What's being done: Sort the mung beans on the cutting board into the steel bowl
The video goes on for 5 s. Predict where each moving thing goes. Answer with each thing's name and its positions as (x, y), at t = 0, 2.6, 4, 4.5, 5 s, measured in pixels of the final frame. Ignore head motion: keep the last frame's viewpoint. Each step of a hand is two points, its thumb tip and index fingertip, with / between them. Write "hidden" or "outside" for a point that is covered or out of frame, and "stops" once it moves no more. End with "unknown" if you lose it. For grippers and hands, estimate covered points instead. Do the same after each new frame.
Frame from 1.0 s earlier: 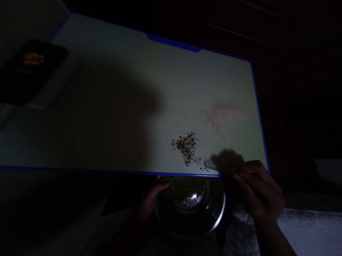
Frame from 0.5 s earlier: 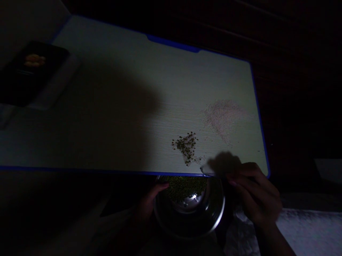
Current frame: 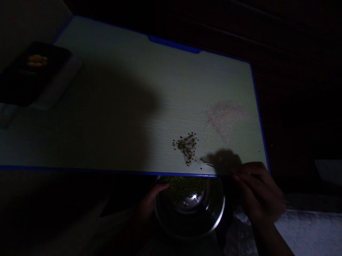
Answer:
small metal spoon: (218, 167) (218, 168) (210, 171) (202, 174) (213, 149)
right hand: (236, 179)/(233, 174) (234, 179)/(231, 176) (230, 182)/(225, 176) (223, 186)/(214, 181) (224, 161)/(220, 154)

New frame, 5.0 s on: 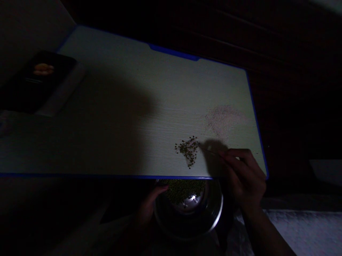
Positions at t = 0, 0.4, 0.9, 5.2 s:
small metal spoon: (215, 152) (212, 170) (216, 173) (212, 179)
right hand: (225, 164)/(221, 157) (229, 178)/(223, 174) (232, 182)/(229, 177) (231, 186)/(225, 182)

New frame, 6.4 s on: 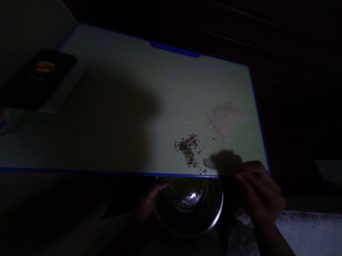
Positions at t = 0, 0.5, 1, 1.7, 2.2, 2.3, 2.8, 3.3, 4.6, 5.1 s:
small metal spoon: (220, 169) (217, 176) (215, 176) (218, 177) (217, 178) (217, 179) (213, 173) (211, 177) (224, 154) (224, 136)
right hand: (238, 178)/(234, 175) (236, 185)/(231, 182) (234, 185)/(228, 180) (237, 184)/(232, 180) (238, 187)/(231, 183) (238, 189)/(231, 185) (234, 183)/(229, 178) (233, 189)/(225, 183) (237, 169)/(235, 162) (237, 147)/(234, 142)

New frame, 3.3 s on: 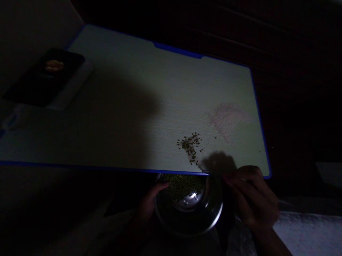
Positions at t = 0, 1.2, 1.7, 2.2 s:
steel bowl: (189, 202) hidden hidden (185, 196)
small metal spoon: (213, 174) (225, 153) (225, 135) (222, 143)
right hand: (234, 186)/(227, 180) (238, 167)/(236, 160) (238, 145)/(235, 141) (236, 150)/(230, 145)

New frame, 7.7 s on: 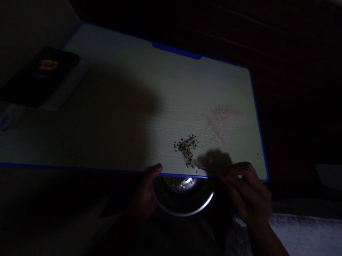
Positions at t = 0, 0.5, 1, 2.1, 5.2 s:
small metal spoon: (209, 171) (210, 177) (212, 177) (209, 162) (214, 159)
left hand: (163, 184)/(156, 170) (161, 166)/(163, 165) (157, 168)/(161, 167) (164, 184)/(158, 171) unknown
right hand: (227, 184)/(221, 178) (232, 188)/(225, 183) (232, 187)/(226, 183) (224, 178)/(220, 170) (229, 173)/(225, 166)

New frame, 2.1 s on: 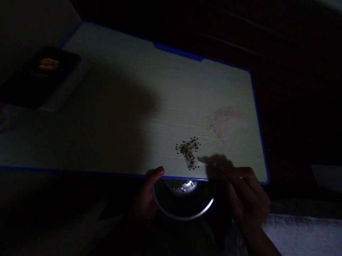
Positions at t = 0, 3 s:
right hand: (226, 181)/(223, 173) (231, 176)/(228, 169)

